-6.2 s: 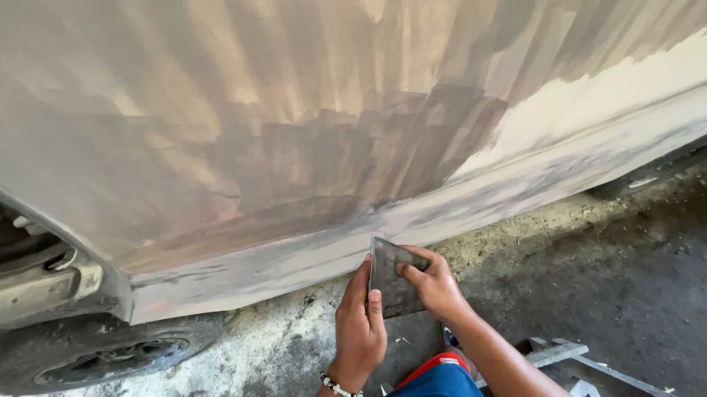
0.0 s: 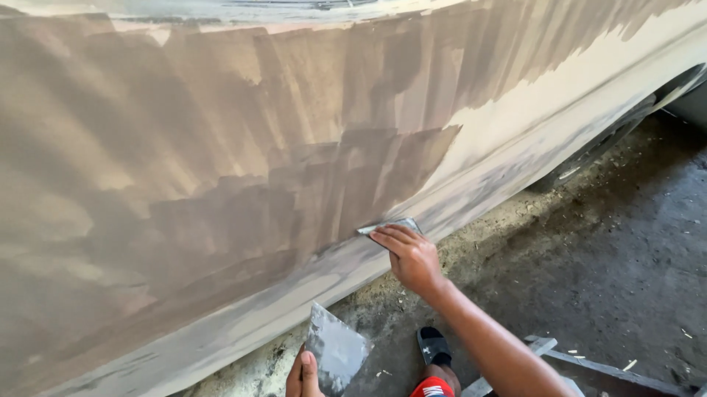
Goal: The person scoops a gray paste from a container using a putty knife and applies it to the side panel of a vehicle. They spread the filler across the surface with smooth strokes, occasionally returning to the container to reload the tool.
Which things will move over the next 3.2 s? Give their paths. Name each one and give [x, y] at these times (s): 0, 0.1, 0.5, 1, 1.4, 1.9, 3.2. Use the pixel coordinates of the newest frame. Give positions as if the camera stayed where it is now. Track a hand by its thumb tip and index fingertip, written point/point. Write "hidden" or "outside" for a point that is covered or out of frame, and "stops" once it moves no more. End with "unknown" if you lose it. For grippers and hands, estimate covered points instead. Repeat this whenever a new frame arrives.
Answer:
paste-covered metal putty scraper: hidden [334, 351] [330, 350] [318, 352] [317, 342] [317, 329] hidden
metal putty scraper with dark face and silver back: [390, 229] [390, 213] [396, 144] [368, 237] [377, 265] [375, 311] [383, 324]
right hand: [391, 239]/[374, 231] [395, 222]/[377, 217] [386, 154]/[363, 146] [359, 253]/[343, 245] [388, 262]/[381, 249] [386, 307]/[379, 286] [386, 311]/[381, 290]

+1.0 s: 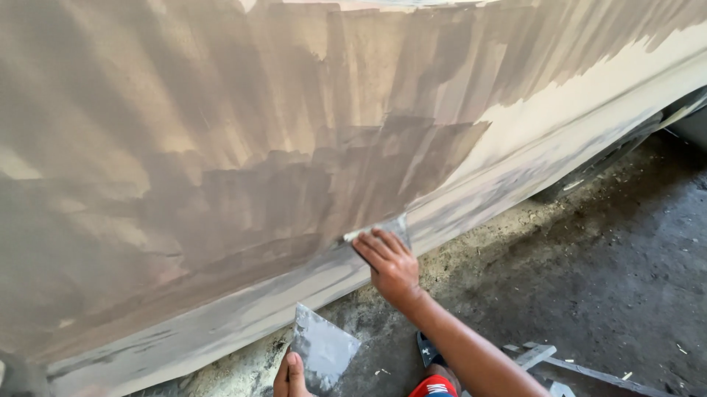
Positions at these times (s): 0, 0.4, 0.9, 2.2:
paste-covered metal putty scraper: [324, 347] [327, 336] [329, 322] hidden
metal putty scraper with dark face and silver back: [380, 234] [389, 262] [387, 306] [393, 320]
left hand: [291, 354]/[297, 341] [286, 336]/[303, 324] [297, 321]/[310, 312] [370, 318]/[365, 292]
right hand: [370, 249]/[355, 241] [400, 259]/[393, 247] [398, 302]/[391, 282] [397, 307]/[392, 287]

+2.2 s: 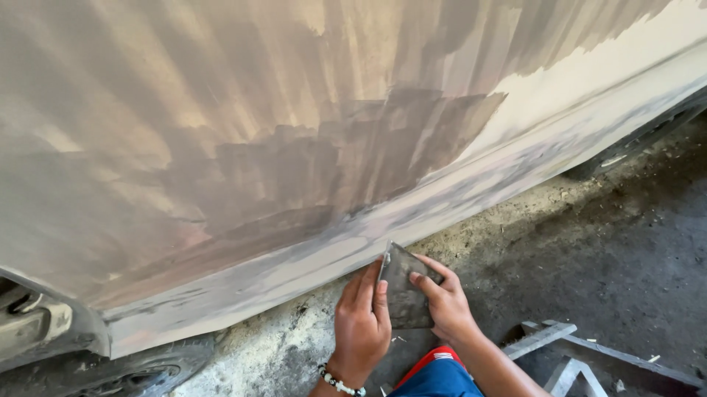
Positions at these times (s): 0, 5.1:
metal putty scraper with dark face and silver back: [408, 289] [521, 124]
right hand: [412, 276]/[408, 257] [505, 138]/[492, 125]

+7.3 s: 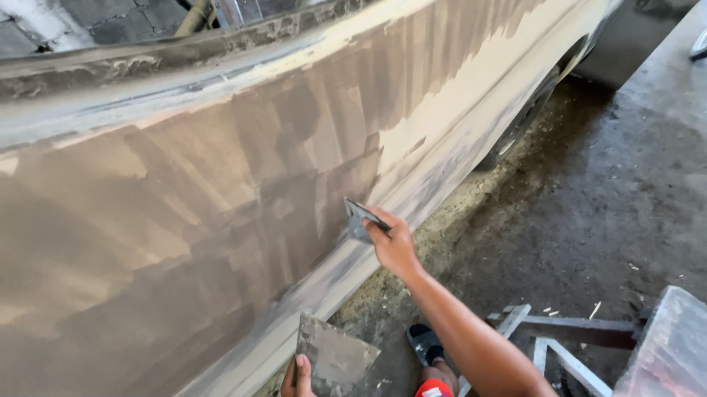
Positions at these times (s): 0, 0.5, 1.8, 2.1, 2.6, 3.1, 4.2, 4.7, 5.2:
paste-covered metal putty scraper: hidden [318, 372] hidden hidden hidden outside outside outside outside
metal putty scraper with dark face and silver back: [362, 221] [388, 172] [361, 215] [313, 230] [153, 374] [133, 379] outside outside outside
right hand: [371, 223]/[362, 203] [388, 185]/[386, 160] [362, 219]/[362, 185] [319, 239]/[321, 199] [152, 384]/[133, 346] [134, 394]/[128, 349] outside outside outside

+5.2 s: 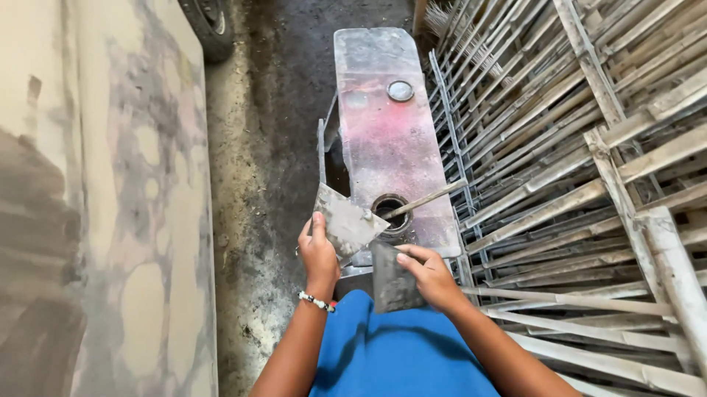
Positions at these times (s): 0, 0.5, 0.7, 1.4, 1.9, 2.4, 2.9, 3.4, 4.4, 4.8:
paste-covered metal putty scraper: [348, 222] [367, 209] [366, 207] [363, 214] [361, 213] [363, 197] [365, 190] [367, 193] [379, 185] [374, 183]
metal putty scraper with dark face and silver back: [395, 277] [386, 221] [382, 216] [406, 225] [408, 240] [370, 219] [369, 210] [380, 207] [375, 205] [378, 202]
left hand: [315, 213]/[331, 210] [354, 200]/[360, 205] [353, 200]/[360, 205] [348, 205]/[353, 213] [345, 204]/[353, 214] [348, 201]/[365, 204] [346, 198]/[362, 210] [362, 199]/[367, 193] [364, 173]/[384, 169] [365, 176]/[379, 172]
right hand: [400, 258]/[389, 253] [390, 237]/[384, 216] [387, 228]/[383, 210] [409, 211]/[409, 205] [416, 227]/[416, 225] [377, 232]/[370, 210] [376, 225]/[367, 199] [387, 215]/[379, 194] [380, 220]/[372, 192] [384, 213]/[378, 186]

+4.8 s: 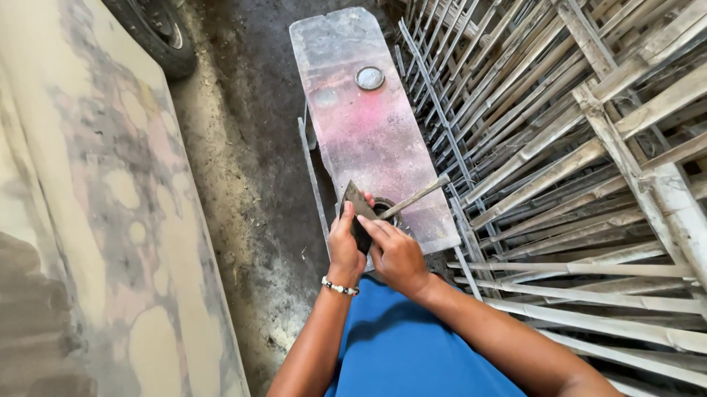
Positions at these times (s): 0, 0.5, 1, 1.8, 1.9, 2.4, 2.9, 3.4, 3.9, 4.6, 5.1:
paste-covered metal putty scraper: [358, 207] [361, 211] [358, 208] [355, 213] [355, 207] [358, 206] [355, 206] [359, 216] [350, 208] [350, 210] [345, 215]
left hand: [346, 204]/[362, 193] [353, 208]/[360, 191] [347, 208]/[366, 198] [346, 213]/[363, 199] [342, 210]/[363, 199] [347, 212]/[368, 204] [351, 215]/[368, 210] [348, 211]/[364, 201] [343, 212]/[346, 180] [335, 222]/[353, 191] [331, 221]/[352, 194]
right hand: [374, 243]/[361, 216] [375, 252]/[363, 231] [369, 245]/[357, 219] [372, 229]/[363, 203] [371, 236]/[360, 211] [369, 234]/[358, 211] [368, 230]/[360, 213] [379, 228]/[371, 206] [379, 259]/[364, 234] [376, 256]/[361, 229] [372, 246]/[360, 223]

